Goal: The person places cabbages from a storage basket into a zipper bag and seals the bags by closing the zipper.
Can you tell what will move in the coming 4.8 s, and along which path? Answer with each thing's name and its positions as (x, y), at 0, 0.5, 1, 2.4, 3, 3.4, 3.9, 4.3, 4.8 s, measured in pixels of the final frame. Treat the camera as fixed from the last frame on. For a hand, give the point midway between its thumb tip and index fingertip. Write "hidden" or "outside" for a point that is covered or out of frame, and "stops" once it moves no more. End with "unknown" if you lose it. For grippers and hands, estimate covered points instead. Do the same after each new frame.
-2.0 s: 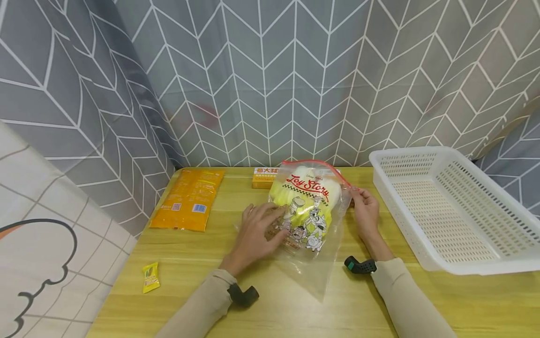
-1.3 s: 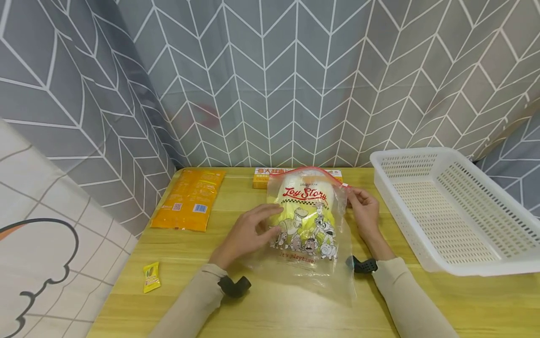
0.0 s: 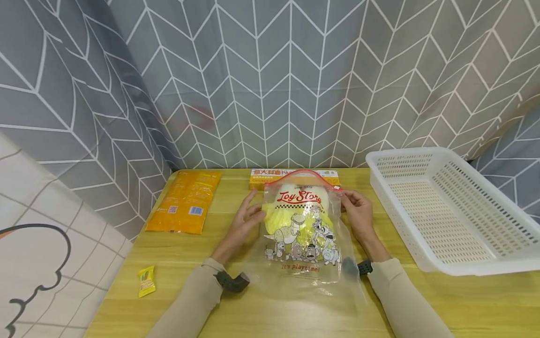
clear Toy Story zipper bag with cabbages: (301, 232) (300, 241) (286, 222) (275, 203) (276, 205) (274, 205) (273, 207) stops
left hand: (257, 201) (258, 204) (233, 181) (214, 170) (213, 170) (213, 172) (212, 162) (265, 165) (309, 165)
right hand: (337, 193) (330, 189) (338, 166) (337, 160) (335, 162) (334, 163) (332, 162) (328, 165) (324, 168)

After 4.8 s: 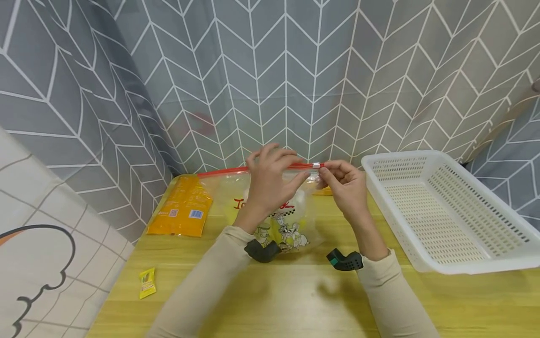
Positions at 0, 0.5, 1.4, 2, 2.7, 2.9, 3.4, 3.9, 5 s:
clear Toy Story zipper bag with cabbages: (267, 207) (267, 207) (269, 209) (269, 208) (270, 207) (272, 206) (275, 209) (278, 209) (282, 209)
left hand: (304, 166) (315, 167) (317, 170) (316, 170) (313, 169) (306, 169) (288, 171) (277, 171) (260, 174)
right hand: (319, 170) (317, 171) (323, 171) (320, 170) (323, 168) (327, 166) (328, 166) (330, 165) (333, 165)

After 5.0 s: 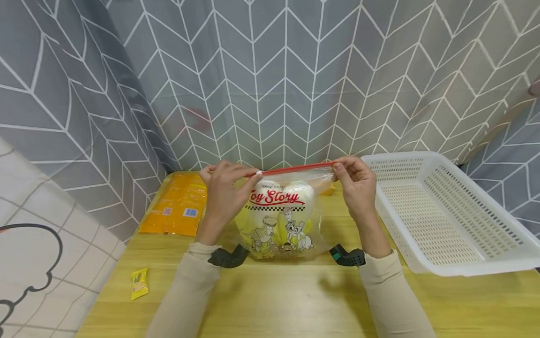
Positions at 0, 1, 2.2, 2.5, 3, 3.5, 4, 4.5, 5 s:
clear Toy Story zipper bag with cabbages: (279, 209) (283, 211) (295, 209) (296, 208) (295, 208) (286, 235) (284, 239) (284, 253) (285, 264)
left hand: (258, 173) (244, 170) (235, 170) (233, 171) (232, 172) (227, 176) (245, 192) (243, 208) (243, 218)
right hand: (333, 165) (338, 162) (355, 159) (356, 158) (354, 158) (340, 171) (326, 192) (325, 208) (327, 219)

